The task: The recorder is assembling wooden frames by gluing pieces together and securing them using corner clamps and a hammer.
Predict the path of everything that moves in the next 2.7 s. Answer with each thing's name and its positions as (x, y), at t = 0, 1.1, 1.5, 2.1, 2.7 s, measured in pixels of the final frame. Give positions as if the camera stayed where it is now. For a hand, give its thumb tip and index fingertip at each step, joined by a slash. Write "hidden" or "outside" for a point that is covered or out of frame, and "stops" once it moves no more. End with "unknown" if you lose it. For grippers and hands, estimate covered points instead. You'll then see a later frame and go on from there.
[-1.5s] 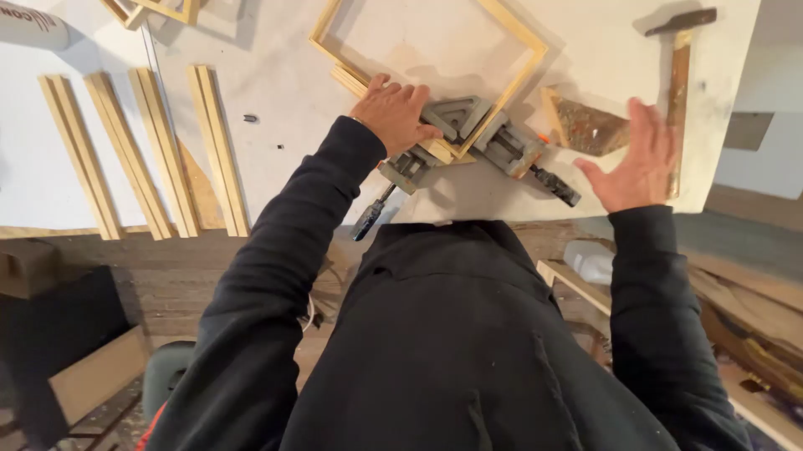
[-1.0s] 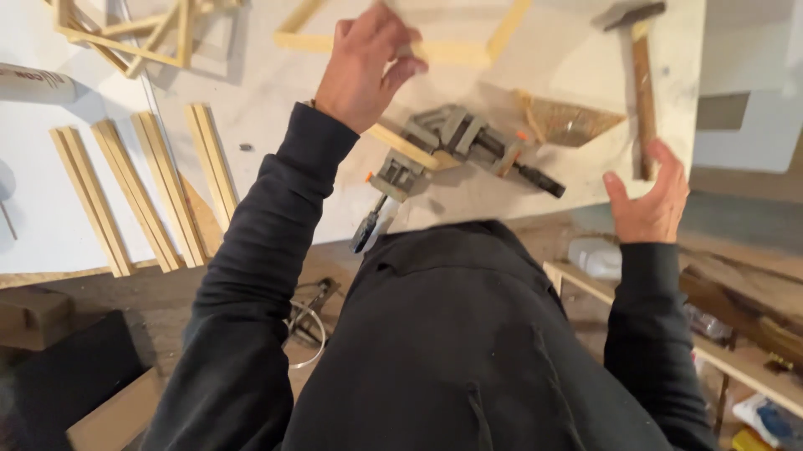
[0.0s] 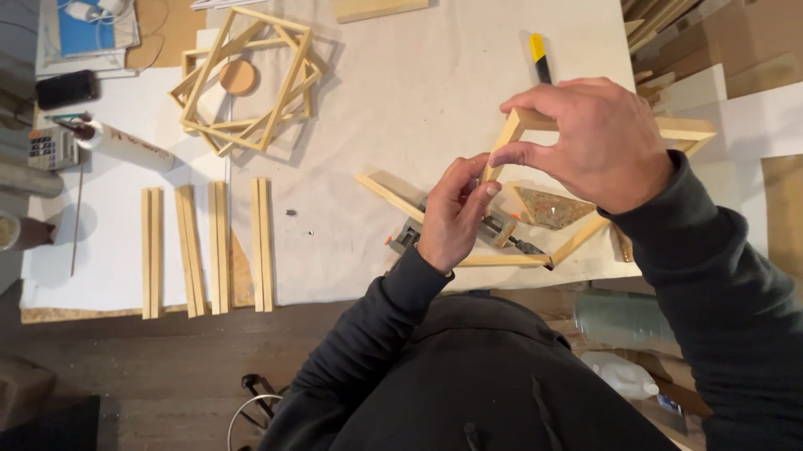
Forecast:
rectangular wooden frame: (577, 194) (575, 361) (515, 369) (533, 229) (528, 222)
left hand: (494, 184)/(496, 159) outside/(545, 407) (480, 427)/(513, 387) (567, 234)/(510, 177) (536, 203)/(508, 190)
right hand: (493, 162)/(511, 105) (717, 334)/(703, 289) (708, 341)/(695, 301) (606, 254)/(596, 203) (588, 239)/(582, 192)

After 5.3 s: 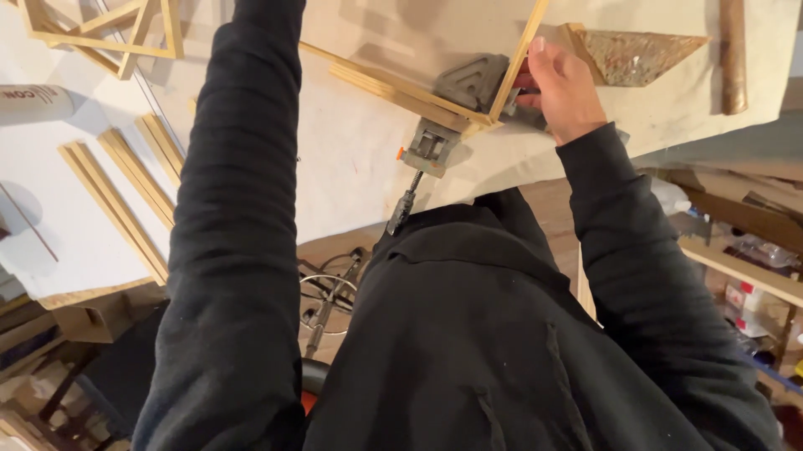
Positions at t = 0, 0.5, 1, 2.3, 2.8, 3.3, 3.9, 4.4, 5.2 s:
rectangular wooden frame: (420, 31) (426, 32) (423, 23) (423, 47) (427, 46) (423, 49) stops
paint-speckled trapezoid block: (631, 56) (631, 56) (631, 56) (455, 100) (456, 99) (453, 99) (454, 92) stops
mitered wooden strip: (404, 100) (404, 100) (404, 100) (420, 127) (419, 127) (413, 123) stops
right hand: (541, 43)/(515, 54) (522, 49)/(531, 65) (681, 81)/(658, 122) (483, 121)/(463, 65) (482, 120)/(463, 67) (482, 117)/(464, 63) (506, 87)/(495, 43) (516, 42)/(536, 38) (508, 53)/(505, 48)

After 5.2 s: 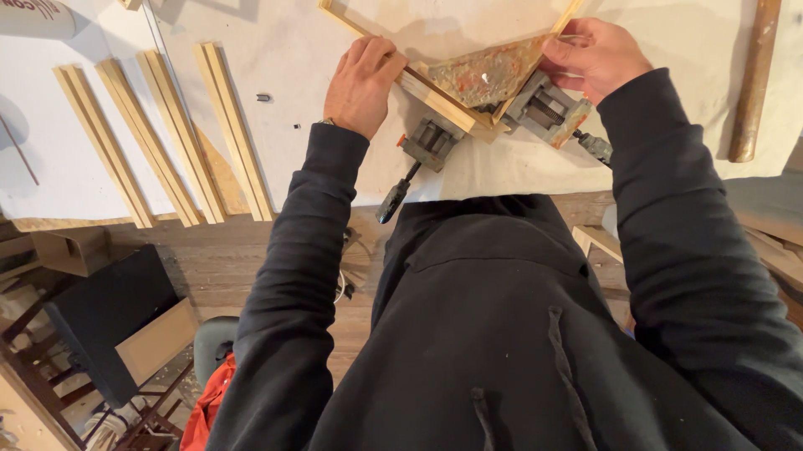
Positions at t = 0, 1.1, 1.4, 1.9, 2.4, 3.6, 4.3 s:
rectangular wooden frame: (454, 25) (457, 25) (460, 23) (463, 22) (464, 15) (406, 16) (387, 6)
gray metal corner clamp: (487, 116) (487, 116) (487, 116) (487, 116) (493, 111) (509, 66) (512, 56)
paint-speckled trapezoid block: (483, 74) (483, 74) (483, 74) (492, 77) (498, 73) (494, 29) (491, 16)
mitered wooden strip: (435, 98) (436, 98) (436, 97) (442, 97) (441, 99) (469, 87) (487, 82)
left hand: (384, 76)/(400, 62) (386, 78)/(402, 63) (387, 82)/(407, 59) (426, 104)/(447, 76) (470, 98)/(460, 75) (495, 69)/(465, 40) (478, 73)/(501, 13)
right hand: (548, 41)/(545, 36) (565, 23)/(548, 38) (563, 25)/(551, 41) (541, 56)/(547, 43) (523, 111)/(564, 63) (542, 83)/(560, 48) (510, 101)/(517, 78)

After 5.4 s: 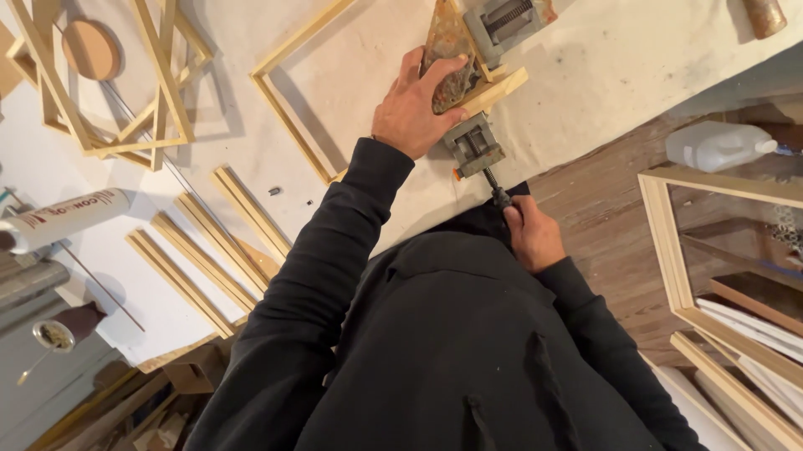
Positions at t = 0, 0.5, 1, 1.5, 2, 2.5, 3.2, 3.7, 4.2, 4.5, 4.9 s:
rectangular wooden frame: (366, 78) (374, 75) (374, 75) (374, 75) (382, 58) (394, 65) (406, 40) (395, 39) (401, 44) (405, 47) (412, 43)
gray metal corner clamp: (479, 88) (481, 88) (481, 89) (494, 86) (504, 68) (506, 82) (508, 97) (490, 101) (484, 106) (485, 116) (491, 119)
paint-speckled trapezoid block: (449, 56) (454, 57) (452, 55) (464, 62) (461, 82) (469, 87) (474, 95) (461, 97) (465, 103) stops
left hand: (465, 117)/(461, 61) (466, 118)/(462, 62) (464, 125)/(460, 68) (472, 72)/(445, 0) (481, 42)/outside (496, 43)/outside (521, 61)/(536, 3) (502, 70)/outside (496, 67)/outside (498, 73)/(548, 1) (498, 72)/(549, 2)
right hand: (510, 208)/(510, 208) (521, 196)/(497, 215) (479, 206)/(493, 221) (568, 165)/(573, 156) (607, 25)/outside (630, 21)/outside (640, 75)/(665, 53) (622, 66)/(641, 66) (605, 102)/(620, 84) (604, 115)/(620, 100) (596, 119)/(629, 119)

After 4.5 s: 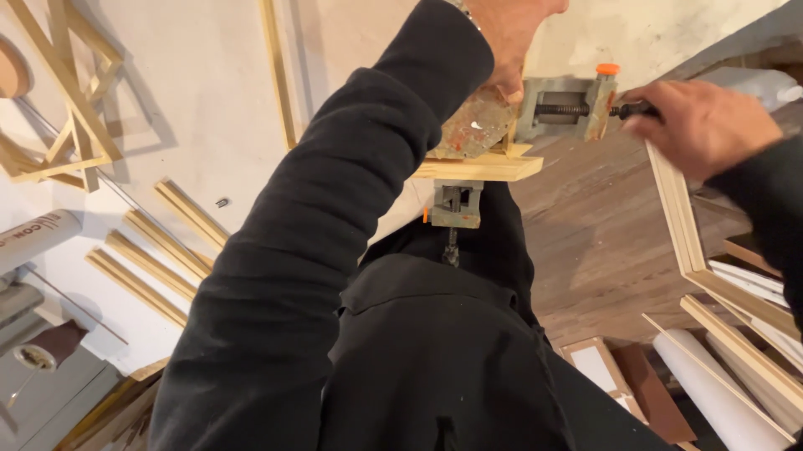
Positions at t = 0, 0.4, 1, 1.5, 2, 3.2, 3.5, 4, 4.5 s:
rectangular wooden frame: (399, 65) (407, 61) (404, 64) (393, 105) (408, 110) (382, 96) (380, 94) (370, 90) (363, 94)
gray metal corner clamp: (499, 142) (505, 142) (508, 144) (523, 123) (519, 105) (510, 89) (510, 89) (510, 89) (481, 75)
paint-speckled trapezoid block: (474, 125) (481, 124) (484, 129) (475, 122) (480, 111) (468, 84) stops
mitered wooden strip: (462, 169) (462, 169) (462, 169) (462, 169) (462, 169) (462, 169) (462, 169) (481, 155) (432, 144)
left hand: (508, 89)/(560, 6) (509, 91)/(562, 7) (515, 94)/(564, 7) (495, 82)/outside (493, 70)/outside (414, 181)/(410, 191) (414, 178)/(410, 187) (410, 176)/(406, 180) (401, 174)/(398, 178)
right hand: (631, 126)/(648, 105) (620, 125)/(658, 124) (643, 126)/(663, 116) (611, 174)/(613, 152) (550, 220)/(542, 229) (527, 214)/(567, 184) (482, 179)/(564, 97) (497, 164)/(525, 113) (555, 185)/(539, 198)

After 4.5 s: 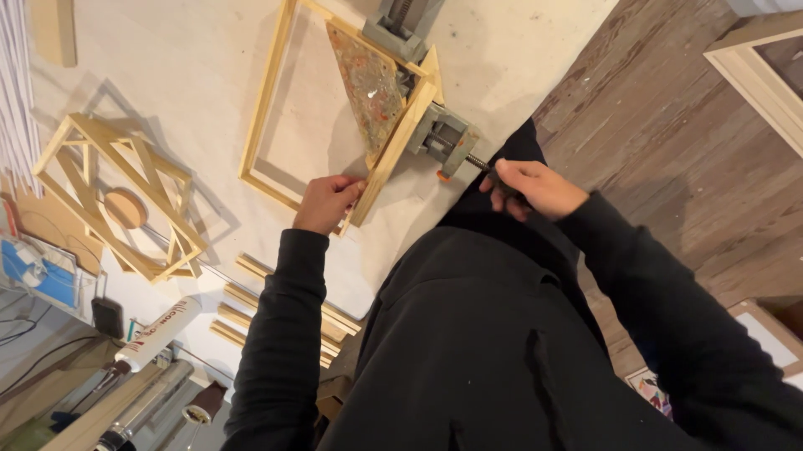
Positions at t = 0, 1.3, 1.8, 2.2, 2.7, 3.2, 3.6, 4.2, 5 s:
gray metal corner clamp: (408, 81) (419, 77) (429, 83) (418, 91) (418, 91) (418, 91) (418, 91) (418, 91) (432, 113)
mitered wooden strip: (393, 153) (394, 151) (399, 157) (404, 147) (403, 144) (400, 149) (401, 145) (402, 142) (415, 148)
left hand: (362, 186)/(366, 190) (361, 181)/(364, 182) (369, 182)/(369, 178) (380, 188)/(372, 174) (379, 185)/(374, 171) (376, 184)/(372, 171) (374, 183)/(369, 172) (375, 180)/(369, 168) (373, 181)/(362, 166)
right hand: (501, 167)/(497, 183) (474, 183)/(493, 177) (473, 194)/(494, 193) (435, 158)/(462, 130) (411, 140)/(449, 107) (402, 141)/(434, 91) (418, 100)/(445, 85) (428, 87)/(442, 73) (522, 32)/outside

